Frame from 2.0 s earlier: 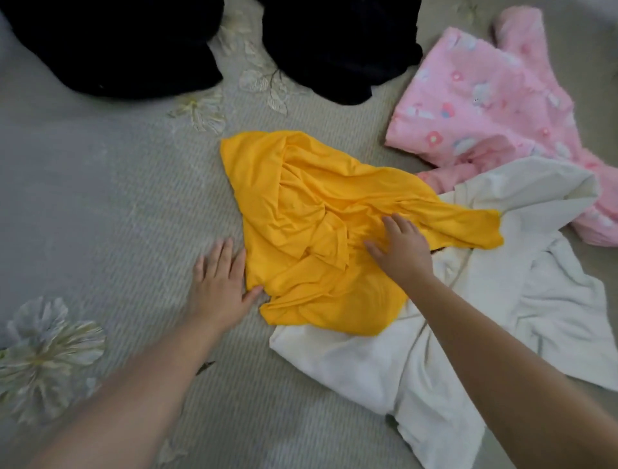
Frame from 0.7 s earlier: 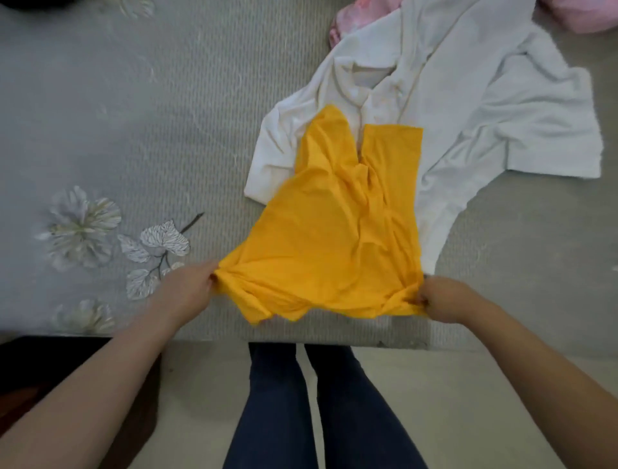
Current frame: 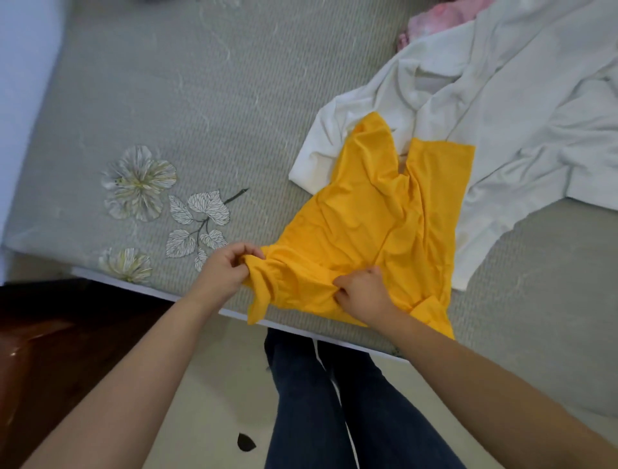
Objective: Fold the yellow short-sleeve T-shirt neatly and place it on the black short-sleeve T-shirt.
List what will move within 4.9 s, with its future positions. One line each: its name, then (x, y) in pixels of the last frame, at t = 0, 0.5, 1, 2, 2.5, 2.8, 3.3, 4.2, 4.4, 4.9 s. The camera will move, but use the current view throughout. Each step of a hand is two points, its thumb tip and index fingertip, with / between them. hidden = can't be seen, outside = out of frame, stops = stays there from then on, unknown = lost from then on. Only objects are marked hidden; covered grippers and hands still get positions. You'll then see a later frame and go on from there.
yellow short-sleeve T-shirt: (372, 237) (454, 249) (443, 243) (448, 230) (421, 230) (414, 199) (292, 215) (298, 219) (297, 219) (250, 183)
left hand: (247, 267)/(262, 260) (415, 231)/(407, 204) (433, 286)/(424, 288) (360, 150)/(362, 150) (327, 186)/(317, 193) (299, 158)/(302, 165) (207, 305)/(208, 300) (246, 157)/(244, 151) (235, 153)/(236, 156) (123, 21)/(144, 16)
right hand: (337, 284)/(333, 282) (605, 381)/(596, 386) (526, 308)/(517, 297) (596, 218)/(588, 218) (506, 262)/(502, 267) (557, 143)/(542, 137) (356, 180)/(348, 160) (363, 208)/(384, 184) (365, 199)/(374, 208) (444, 114)/(435, 95)

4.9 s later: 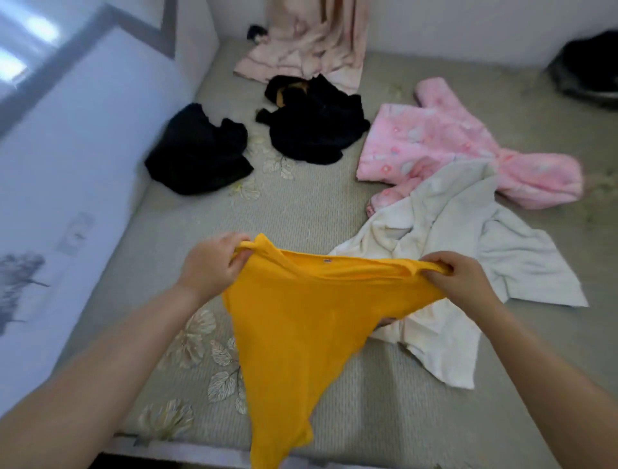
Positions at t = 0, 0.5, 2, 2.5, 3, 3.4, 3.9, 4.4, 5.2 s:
yellow short-sleeve T-shirt: (309, 324) outside outside (201, 291) (240, 260) (238, 267) (225, 280) (227, 278) (203, 272)
right hand: (423, 269)/(414, 258) outside (374, 363)/(371, 359) (290, 171)/(297, 176) (299, 191)/(303, 194) (286, 211)/(289, 200) (194, 247)/(197, 233) (196, 229)/(199, 219) (202, 230)/(205, 220)

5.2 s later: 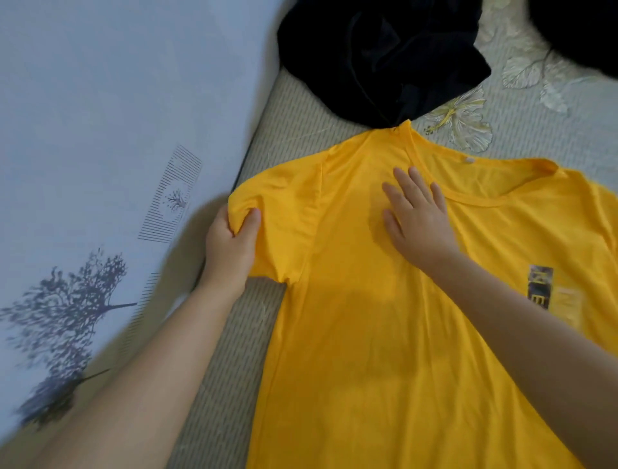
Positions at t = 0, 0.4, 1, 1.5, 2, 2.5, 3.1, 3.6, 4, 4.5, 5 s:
yellow short-sleeve T-shirt: (415, 329) (450, 357) (434, 343) (410, 338) (391, 346) (377, 322) (406, 336) (431, 335) (440, 340) (440, 347) (452, 345)
left hand: (255, 205)/(255, 204) (404, 285)/(397, 232) (320, 296)/(323, 292) (342, 336)/(340, 311) (303, 318)/(314, 307) (270, 297)/(275, 296) (442, 309)/(439, 279) (486, 309)/(451, 273) (481, 307)/(447, 273) (460, 278)/(445, 244) (514, 211)/(494, 200)
right hand: (384, 209)/(384, 182) (478, 296)/(484, 273) (395, 285)/(372, 282) (371, 179)/(357, 174) (330, 163)/(337, 144) (320, 152)/(310, 137) outside outside (558, 367)/(556, 346) (491, 381)/(482, 384) (575, 362)/(555, 343)

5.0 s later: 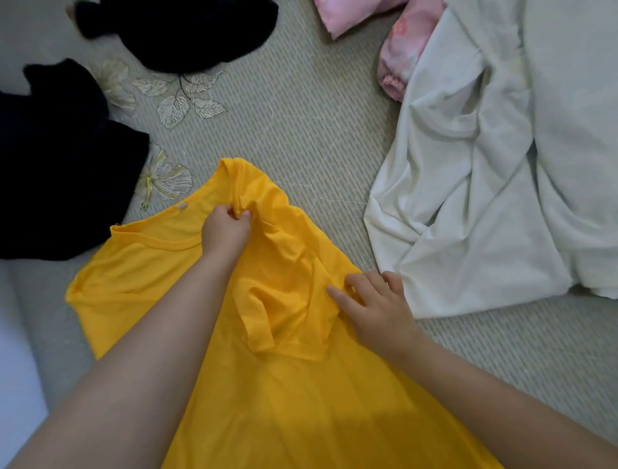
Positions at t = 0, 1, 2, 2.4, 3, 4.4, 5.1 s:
yellow short-sleeve T-shirt: (261, 358) (292, 328) (281, 344) (282, 388) outside (294, 442) outside
left hand: (243, 208)/(234, 207) (280, 243)/(275, 241) (336, 379)/(324, 341) (390, 466)/(366, 424) outside outside outside
right hand: (345, 290)/(331, 284) (385, 273)/(373, 272) (446, 378)/(462, 330) outside (496, 442)/(496, 465) outside outside

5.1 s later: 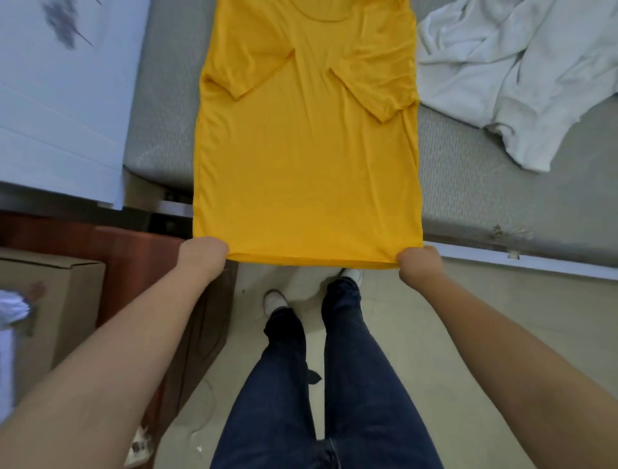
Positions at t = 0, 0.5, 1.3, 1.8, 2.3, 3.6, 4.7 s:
yellow short-sleeve T-shirt: (309, 131) (313, 74) (316, 61) (315, 60) (315, 60) (333, 71) (259, 50)
left hand: (209, 252)/(219, 261) (184, 83)/(190, 49) outside (254, 15)/(247, 12) (250, 82)/(234, 85) (394, 27)/(396, 37) (203, 16)/(224, 22)
right hand: (412, 262)/(407, 275) (445, 102)/(440, 106) outside/(419, 10) (370, 12)/(381, 11) (386, 96)/(397, 100) (407, 112)/(405, 112) (177, 106)/(227, 97)

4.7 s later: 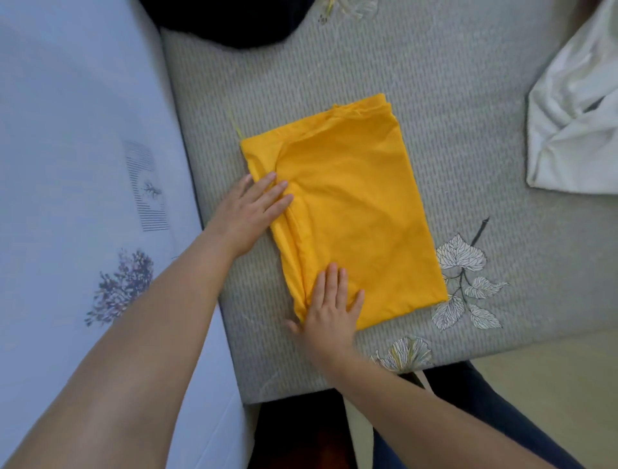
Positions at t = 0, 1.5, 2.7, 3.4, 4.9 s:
yellow short-sleeve T-shirt: (348, 213) outside hidden hidden outside
left hand: (272, 208)/(289, 191) outside unknown
right hand: (281, 327)/(324, 278) outside unknown

